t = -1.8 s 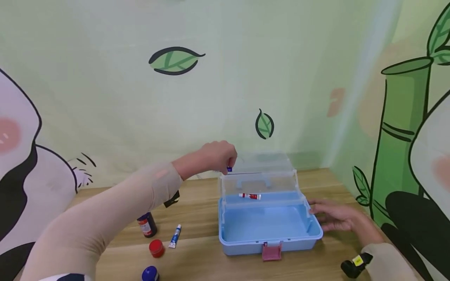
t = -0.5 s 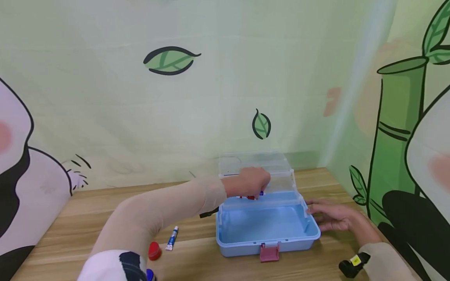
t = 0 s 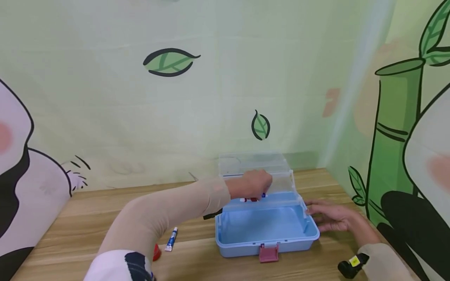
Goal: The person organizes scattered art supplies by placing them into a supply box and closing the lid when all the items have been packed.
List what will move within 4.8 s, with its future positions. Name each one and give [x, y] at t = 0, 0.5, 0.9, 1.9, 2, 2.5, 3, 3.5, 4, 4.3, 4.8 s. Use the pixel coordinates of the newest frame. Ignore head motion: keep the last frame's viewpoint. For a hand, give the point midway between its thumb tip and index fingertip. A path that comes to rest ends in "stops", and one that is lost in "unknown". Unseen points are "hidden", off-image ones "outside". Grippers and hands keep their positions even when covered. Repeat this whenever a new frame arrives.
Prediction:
blue paint tube: [172, 239] [172, 239] [172, 239] [172, 239] [172, 239] [172, 239] [173, 238] [176, 238] [179, 238] stops
left hand: [259, 191] [256, 193] [251, 188] [181, 211] [178, 214] [170, 228] [173, 232] [176, 232] stops

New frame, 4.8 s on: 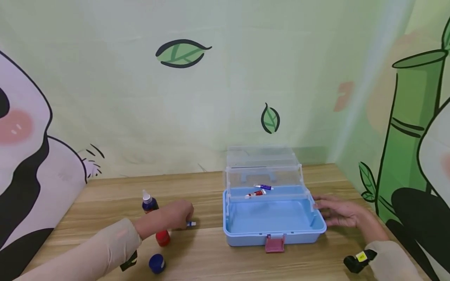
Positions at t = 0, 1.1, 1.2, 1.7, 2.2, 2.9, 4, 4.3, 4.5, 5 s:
blue paint tube: [189, 224] [195, 217] [195, 217] [195, 210] [200, 198] [211, 188] [229, 185] [238, 182] [242, 182] [252, 185]
left hand: [186, 218] [193, 213] [194, 212] [192, 207] [198, 196] [208, 187] [223, 181] [233, 180] [237, 179] [245, 181]

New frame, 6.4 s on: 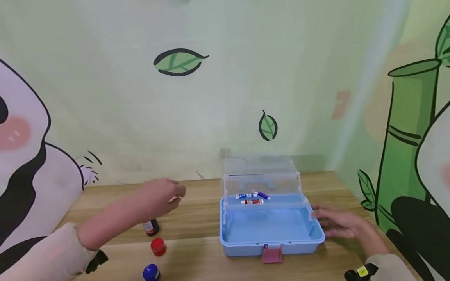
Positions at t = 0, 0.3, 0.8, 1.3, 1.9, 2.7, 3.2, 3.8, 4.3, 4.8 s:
blue paint jar: [151, 272] [151, 272] [151, 272] [151, 272] [151, 273] [153, 271] [155, 262] [161, 244] [169, 233] [174, 228]
left hand: [183, 197] [160, 214] [157, 244] [156, 258] [161, 264] [163, 265] [162, 257] [166, 241] [174, 231] [180, 224]

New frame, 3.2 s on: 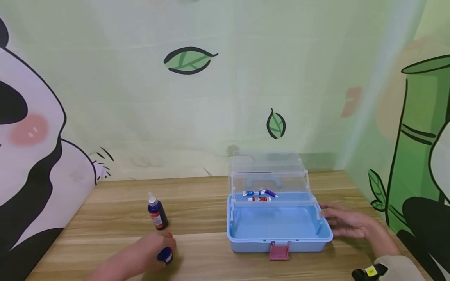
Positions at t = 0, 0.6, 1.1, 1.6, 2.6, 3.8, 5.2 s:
blue paint jar: [165, 255] [171, 238] [178, 228] [183, 223] [206, 198] [226, 168] [232, 149]
left hand: [171, 251] [175, 235] [183, 226] [189, 219] [209, 198] [226, 171] [232, 151]

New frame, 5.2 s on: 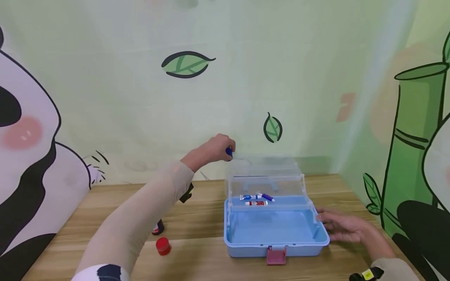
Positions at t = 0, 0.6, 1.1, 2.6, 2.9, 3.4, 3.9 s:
blue paint jar: [229, 152] [237, 153] [239, 157] [238, 161] stops
left hand: [229, 155] [237, 153] [238, 157] [210, 173] [192, 194] [179, 221] [171, 233]

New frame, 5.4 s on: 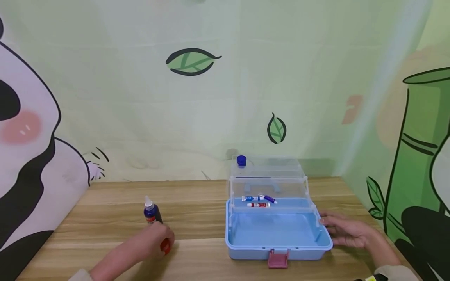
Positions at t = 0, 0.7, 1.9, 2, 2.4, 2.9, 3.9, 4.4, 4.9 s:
red paint jar: [165, 245] [174, 223] [222, 178] [225, 175] [228, 168] [227, 161] [234, 155] [239, 159] [240, 157]
left hand: [168, 241] [178, 220] [223, 179] [226, 176] [228, 169] [227, 163] [231, 155] [237, 157] [237, 154]

